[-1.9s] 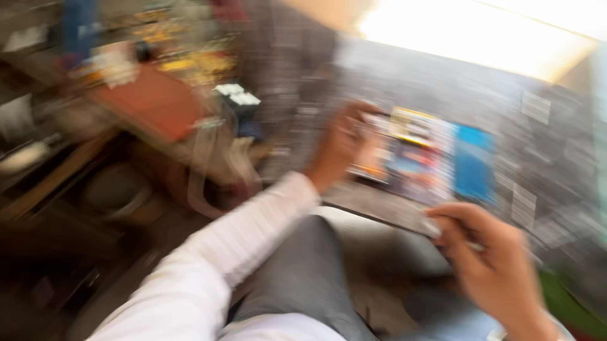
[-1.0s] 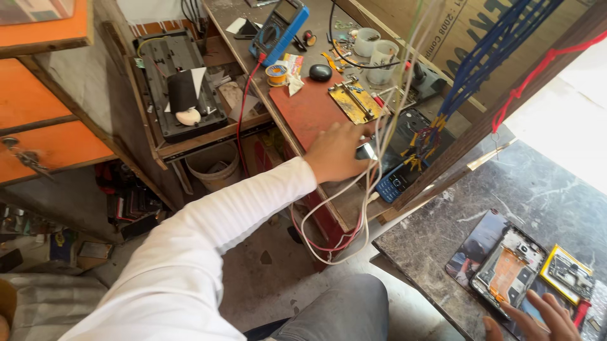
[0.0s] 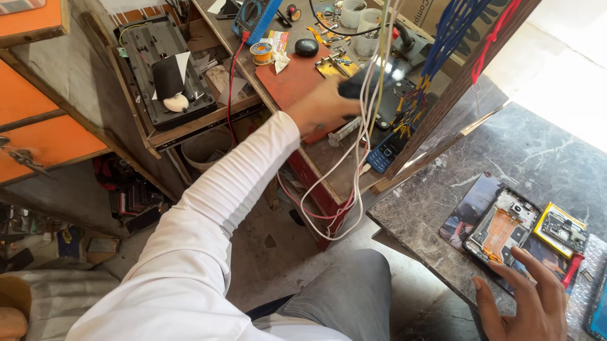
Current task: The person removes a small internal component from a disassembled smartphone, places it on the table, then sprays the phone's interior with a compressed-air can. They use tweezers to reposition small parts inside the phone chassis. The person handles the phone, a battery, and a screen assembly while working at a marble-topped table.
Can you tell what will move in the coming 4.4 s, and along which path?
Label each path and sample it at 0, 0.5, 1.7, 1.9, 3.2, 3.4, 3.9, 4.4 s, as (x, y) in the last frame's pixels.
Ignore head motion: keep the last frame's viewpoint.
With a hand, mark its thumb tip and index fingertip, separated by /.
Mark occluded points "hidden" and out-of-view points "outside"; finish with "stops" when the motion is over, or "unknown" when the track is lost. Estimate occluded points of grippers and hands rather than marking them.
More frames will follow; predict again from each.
black smartphone: (368, 81) (334, 87) (346, 93) stops
left hand: (376, 109)/(367, 83) (331, 120)/(318, 73) (379, 78)/(375, 65) (369, 66)/(363, 52) unknown
right hand: (474, 281)/(495, 268) (477, 274)/(499, 262) (487, 279)/(506, 266) (487, 278)/(507, 266) outside outside outside outside

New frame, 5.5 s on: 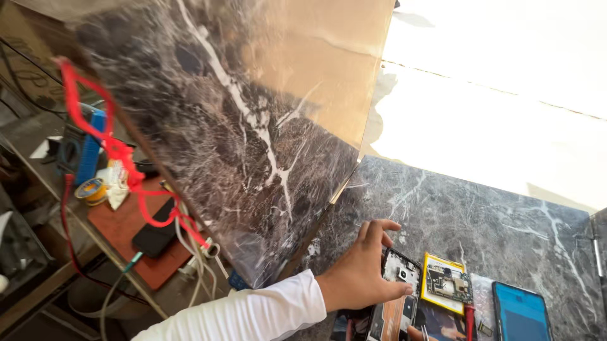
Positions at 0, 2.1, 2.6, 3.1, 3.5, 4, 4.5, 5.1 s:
open phone chassis with orange flex cable: (395, 301) outside outside outside outside outside outside (370, 315)
right hand: outside/(391, 330) outside outside outside outside outside outside outside

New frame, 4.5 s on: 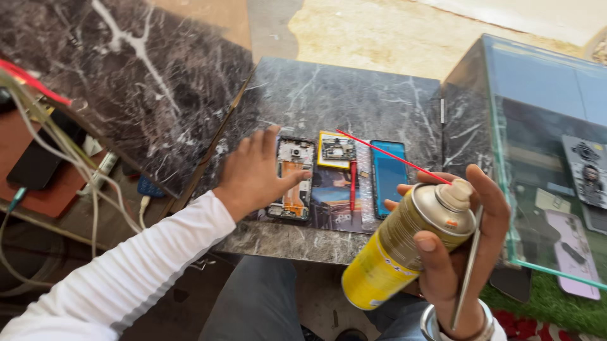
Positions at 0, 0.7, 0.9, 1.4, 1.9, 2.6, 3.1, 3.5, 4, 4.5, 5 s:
open phone chassis with orange flex cable: (293, 180) (266, 173) (265, 178) (267, 178) stops
yellow spray can with red straw: (406, 246) (359, 242) (342, 220) (343, 217) (344, 221) (343, 219) (341, 218) (340, 217) (341, 216) (338, 212) (330, 210)
metal tweezers: (469, 265) (382, 225) (364, 204) (363, 201) (365, 205) (365, 202) (363, 201) (362, 201) (363, 199) (364, 195) (353, 194)
left hand: (309, 176)/(274, 123) (279, 192)/(275, 125) (273, 194)/(276, 131) (270, 197)/(279, 136) (272, 200)/(281, 141) (272, 199)/(282, 137) (272, 202)/(283, 141) (272, 202)/(284, 141) (272, 201)/(285, 140) stops
right hand: (424, 233)/(472, 171) (343, 217)/(362, 180) (328, 200)/(347, 166) (329, 205)/(343, 168) (329, 208)/(343, 173) (329, 206)/(347, 171) (328, 204)/(344, 170) (327, 203)/(344, 169) (328, 199)/(347, 166) (326, 194)/(347, 162) (318, 192)/(336, 157)

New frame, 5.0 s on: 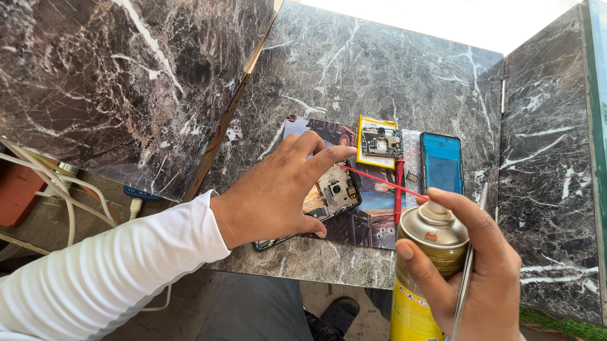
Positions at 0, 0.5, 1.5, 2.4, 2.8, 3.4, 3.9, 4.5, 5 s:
open phone chassis with orange flex cable: (314, 200) (314, 194) (310, 189) (327, 204) (324, 205) (325, 207) (325, 210) stops
yellow spray can with red straw: (427, 279) (466, 290) (428, 284) (424, 288) (423, 288) (424, 287) (425, 285) (413, 290) (410, 292)
metal tweezers: (469, 263) (533, 276) (467, 265) (475, 269) (472, 268) (472, 267) (475, 265) (457, 269) (455, 271)
left hand: (324, 239)/(351, 148) (327, 221)/(337, 133) (325, 217)/(330, 122) (346, 219)/(345, 130) (346, 218)/(344, 129) (348, 220)/(347, 130) (347, 223)/(348, 135) (344, 223)/(345, 135) (343, 224)/(343, 136)
right hand: (403, 245)/(435, 194) (459, 248)/(501, 202) (408, 254)/(433, 204) (407, 261)/(440, 209) (405, 260)/(439, 210) (405, 258)/(437, 209) (406, 256)/(442, 207) (391, 265)/(423, 213) (389, 269)/(418, 218)

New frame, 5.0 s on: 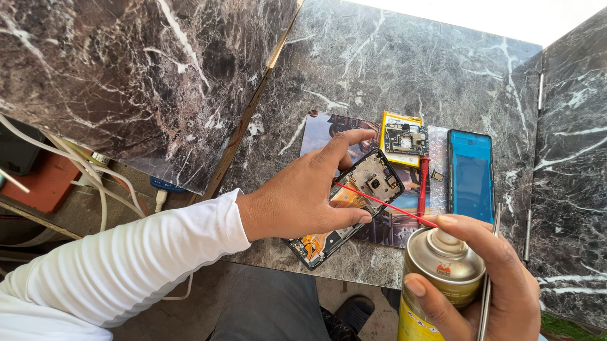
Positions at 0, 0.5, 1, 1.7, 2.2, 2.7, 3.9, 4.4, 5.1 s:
open phone chassis with orange flex cable: (344, 207) (344, 207) (348, 205) (344, 172) (358, 168) (353, 166) (358, 189) (364, 198) (367, 219)
yellow spray can with red straw: (436, 296) (443, 295) (475, 290) outside (545, 31) (526, 45) stops
metal tweezers: (488, 277) (498, 278) (553, 281) outside outside hidden (531, 242) (512, 238) (501, 230)
left hand: (367, 222)/(370, 132) (367, 223)/(371, 133) (368, 218)/(370, 129) (364, 171)/(363, 139) (364, 174)/(367, 134) (355, 178)/(361, 132) (369, 168)/(380, 152) (375, 182)/(386, 154) (382, 193)/(396, 159)
right hand: (415, 272)/(448, 219) (421, 269)/(457, 217) (467, 260)/(530, 207) outside outside outside (468, 194)/(476, 178) (442, 207)/(445, 193) (441, 203)/(434, 186)

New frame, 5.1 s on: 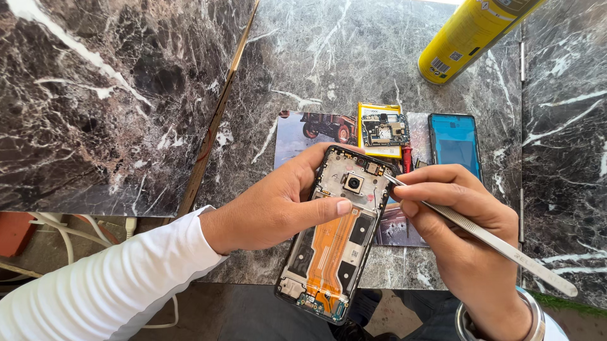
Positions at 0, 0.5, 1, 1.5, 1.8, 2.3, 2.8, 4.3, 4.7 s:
metal tweezers: (480, 233) (482, 229) (488, 225) (472, 232) (477, 235) (481, 235) (492, 226) (477, 241) (492, 223)
left hand: (346, 206)/(362, 162) (348, 209)/(364, 162) (351, 213)/(365, 171) (350, 210)/(365, 167) (349, 212)/(365, 165) (351, 216)/(369, 162) (350, 216)/(368, 163) (343, 222)/(370, 177) (343, 229)/(378, 176)
right hand: (415, 207)/(405, 189) (409, 200)/(410, 182) (412, 203)/(410, 184) (401, 202)/(406, 189) (404, 200)/(410, 188) (411, 204)/(419, 189) (428, 199)/(443, 184) (410, 209)/(415, 195) (416, 210)/(417, 200)

